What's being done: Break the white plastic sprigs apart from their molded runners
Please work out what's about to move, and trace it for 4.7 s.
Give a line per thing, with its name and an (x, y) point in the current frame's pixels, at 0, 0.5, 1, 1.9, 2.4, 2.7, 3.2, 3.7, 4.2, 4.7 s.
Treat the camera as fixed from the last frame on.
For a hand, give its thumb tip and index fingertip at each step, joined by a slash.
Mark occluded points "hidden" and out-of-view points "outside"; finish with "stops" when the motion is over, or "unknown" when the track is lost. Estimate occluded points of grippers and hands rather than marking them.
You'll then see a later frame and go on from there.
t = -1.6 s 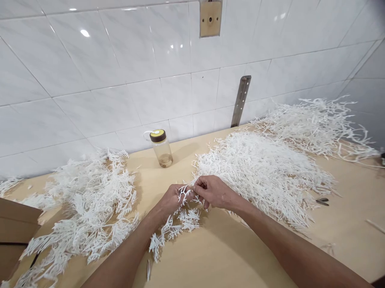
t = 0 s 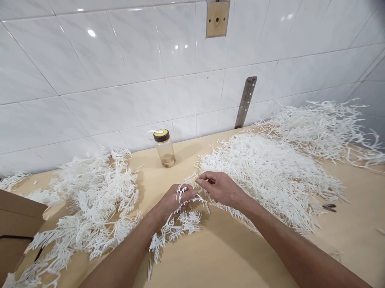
left hand: (199, 191)/(192, 200) (202, 198)/(192, 205) (200, 193)/(198, 192) (194, 186)/(192, 171) (199, 191)/(197, 192) (196, 186)/(188, 191) (192, 188)/(190, 182) (186, 177)/(183, 184) (186, 178)/(181, 183) (186, 176)/(184, 182)
right hand: (199, 182)/(198, 187) (199, 188)/(199, 194) (210, 171)/(211, 175) (195, 185)/(196, 190) (198, 179)/(200, 184) (197, 175)/(199, 180) (196, 185)/(199, 190) (196, 183)/(197, 183) (196, 181)/(195, 182) (197, 181)/(198, 179)

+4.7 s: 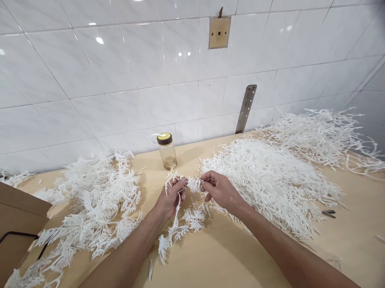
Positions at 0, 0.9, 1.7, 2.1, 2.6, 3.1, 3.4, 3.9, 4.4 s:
white plastic runner with sprigs: (182, 210) (186, 210) (199, 209) (196, 222) (196, 221) (196, 225) (196, 226) (197, 226) (198, 228)
left hand: (188, 178)/(186, 183) (189, 179)/(189, 184) (191, 183)/(199, 174) (194, 184)/(195, 184) (193, 185)/(193, 187) (197, 186)/(196, 187) (197, 189)/(196, 190) (195, 189)/(195, 187) (201, 192)/(200, 195)
right hand: (199, 183)/(199, 181) (204, 172)/(206, 180) (202, 176)/(203, 182) (199, 179)/(198, 180) (200, 179)/(199, 182) (201, 183)/(199, 181) stops

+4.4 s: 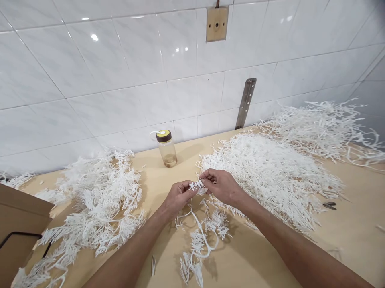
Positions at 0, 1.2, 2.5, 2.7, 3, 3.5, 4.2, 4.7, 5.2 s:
left hand: (201, 189)/(200, 191) (196, 186)/(197, 184) (195, 186)/(196, 186) (195, 186)/(196, 187) (191, 185)/(194, 186) (194, 184)/(196, 184) (194, 188)/(196, 190) (191, 185)/(195, 188) (196, 188)/(199, 190)
right hand: (203, 181)/(200, 181) (203, 183)/(200, 184) (200, 182)/(199, 187) (202, 184)/(200, 188) (204, 183)/(203, 186) (204, 176)/(203, 178) (201, 185)/(200, 189) (206, 180)/(205, 182) (200, 183)/(196, 186)

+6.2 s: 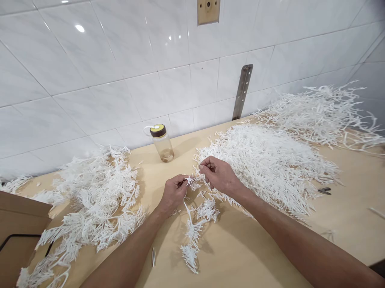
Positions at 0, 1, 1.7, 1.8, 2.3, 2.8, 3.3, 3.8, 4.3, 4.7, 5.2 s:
white plastic runner with sprigs: (193, 217) (192, 216) (192, 217) (192, 217) (196, 224) (196, 224) (197, 224) (192, 217) (196, 220) (197, 222) (196, 216)
left hand: (189, 180)/(194, 178) (187, 175)/(190, 177) (187, 177)/(188, 177) (187, 177)/(189, 178) (191, 183)/(195, 184) (190, 185)/(195, 186) (192, 186)/(195, 190) (187, 177)/(189, 179) (193, 182)/(196, 185) (193, 183)/(195, 189) (187, 175)/(188, 176)
right hand: (202, 168)/(201, 169) (197, 175)/(196, 179) (198, 180)/(196, 182) (198, 178)/(197, 180) (194, 179)/(192, 181) (195, 182)/(195, 185) (199, 183)/(199, 185) (198, 178)/(200, 180) (195, 178)/(192, 179) (197, 180)/(195, 184) (200, 168)/(200, 171)

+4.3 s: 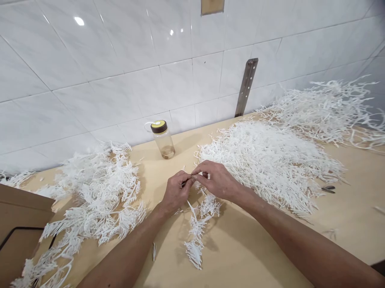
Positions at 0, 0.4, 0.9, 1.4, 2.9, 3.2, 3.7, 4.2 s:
left hand: (194, 178)/(197, 182) (194, 180)/(196, 186) (188, 171)/(189, 172) (192, 174)/(190, 174) (193, 176)/(193, 180) (192, 176)/(192, 179) (192, 177)/(192, 179) (194, 177)/(193, 182)
right hand: (196, 175)/(193, 175) (198, 176)/(196, 180) (201, 164)/(201, 167) (198, 172)/(198, 174) (196, 173)/(195, 176) (198, 173)/(197, 175) (195, 173)/(197, 178) (200, 174)/(198, 177)

